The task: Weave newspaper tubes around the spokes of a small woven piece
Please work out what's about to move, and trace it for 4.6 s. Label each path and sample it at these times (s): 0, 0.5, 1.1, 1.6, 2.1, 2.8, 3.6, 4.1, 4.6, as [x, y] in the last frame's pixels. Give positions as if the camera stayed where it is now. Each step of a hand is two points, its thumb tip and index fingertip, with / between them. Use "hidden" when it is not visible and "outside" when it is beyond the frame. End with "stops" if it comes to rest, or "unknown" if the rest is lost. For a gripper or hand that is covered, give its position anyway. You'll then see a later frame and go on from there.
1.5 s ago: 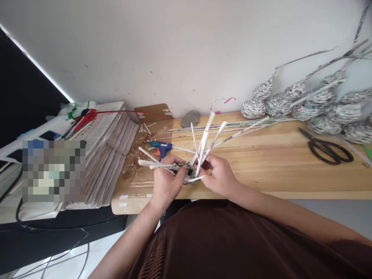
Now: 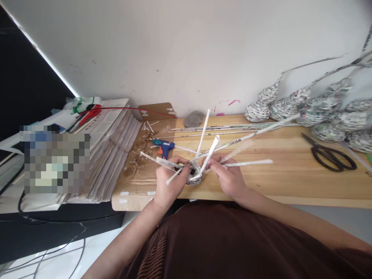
left hand: [187, 165]/[188, 165] [187, 165]/[187, 163] [187, 166]/[189, 163] [190, 165]/[193, 163] [189, 166]/[195, 163] [190, 167]/[191, 164] [187, 165]/[189, 167] [188, 164]/[190, 166] [187, 172]/[186, 160]
right hand: [206, 162]/[206, 168] [203, 175]/[199, 167] [199, 174]/[195, 166] [199, 167]/[198, 166] [200, 165]/[196, 160] [200, 168]/[198, 166] [196, 165]/[196, 165] stops

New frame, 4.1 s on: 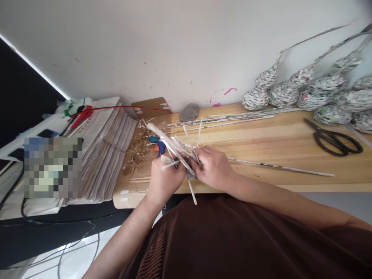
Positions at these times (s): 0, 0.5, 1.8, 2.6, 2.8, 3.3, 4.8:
left hand: [184, 160]/[186, 162] [182, 168]/[181, 156] [188, 166]/[190, 162] [188, 161]/[189, 162] [186, 160]/[188, 162] [190, 162]/[189, 161] [188, 165]/[189, 166]
right hand: [193, 159]/[193, 161] [193, 158]/[193, 159] [191, 163]/[191, 163] [193, 163]/[193, 161] [193, 164]/[194, 162] [197, 164]/[195, 163] [193, 157]/[196, 152]

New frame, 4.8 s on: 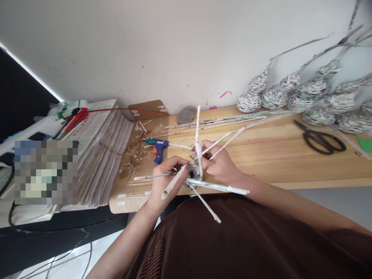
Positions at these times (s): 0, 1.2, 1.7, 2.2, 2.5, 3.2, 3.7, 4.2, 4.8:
left hand: [187, 166]/[188, 167] [187, 166]/[188, 165] [190, 165]/[191, 165] [188, 165]/[192, 165] [190, 164]/[192, 165] [185, 164]/[190, 165] [182, 159]/[185, 161] [186, 161]/[188, 162] [186, 161]/[187, 162]
right hand: [192, 157]/[195, 153] [198, 164]/[192, 164] [198, 164]/[192, 166] [198, 162]/[196, 164] [198, 162]/[195, 163] [188, 160]/[187, 167] [200, 163]/[197, 166] [190, 155]/[194, 160] [193, 161]/[197, 163]

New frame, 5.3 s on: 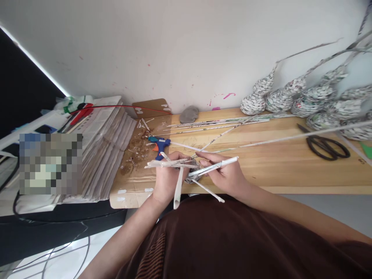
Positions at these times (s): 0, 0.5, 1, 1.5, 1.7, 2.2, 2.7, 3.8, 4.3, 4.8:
left hand: [189, 162]/[189, 162] [191, 164]/[190, 163] [191, 162]/[191, 163] [192, 160]/[193, 158] [191, 160]/[194, 159] [191, 160]/[195, 161] [192, 160]/[195, 161] [186, 160]/[190, 160] [182, 159]/[185, 158] [182, 159]/[186, 159]
right hand: [202, 162]/[195, 155] [192, 165]/[194, 162] [199, 152]/[203, 155] [201, 156]/[196, 155] [203, 156]/[197, 157] [201, 155]/[203, 156] [199, 153]/[203, 157] [204, 167]/[209, 171] [199, 166]/[193, 164] [194, 162]/[190, 169]

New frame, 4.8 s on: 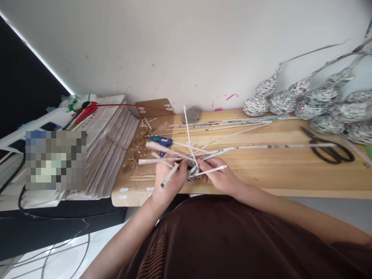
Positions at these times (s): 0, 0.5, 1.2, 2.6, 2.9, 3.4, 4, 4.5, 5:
left hand: [184, 158]/[188, 159] [186, 159]/[190, 161] [189, 159]/[192, 161] [185, 167]/[187, 155] [189, 160]/[187, 159] [192, 162]/[191, 156] [185, 159]/[187, 160] stops
right hand: [196, 162]/[192, 169] [191, 172]/[190, 166] [194, 159]/[197, 163] [194, 156]/[195, 157] [194, 159]/[195, 160] [193, 163]/[192, 162] [193, 161]/[195, 162] [191, 160]/[193, 158] [191, 162]/[189, 161]

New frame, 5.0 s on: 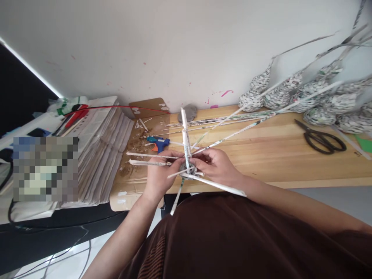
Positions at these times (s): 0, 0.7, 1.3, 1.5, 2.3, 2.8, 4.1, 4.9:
small woven newspaper piece with spokes and weaving strands: [188, 169] [190, 166] [195, 170] [196, 169] [196, 171] [196, 170] [197, 172] [190, 167]
left hand: [183, 158]/[184, 157] [185, 159]/[185, 159] [187, 159]/[191, 161] [187, 160]/[192, 160] [190, 160]/[193, 159] [191, 159]/[193, 159] [191, 157]/[195, 157] [182, 155]/[187, 155]
right hand: [189, 161]/[187, 161] [193, 158]/[188, 153] [202, 130]/[194, 134] [194, 140]/[194, 134] [197, 158]/[204, 161] [195, 160]/[199, 159] [202, 160]/[198, 155] [193, 164]/[196, 157]

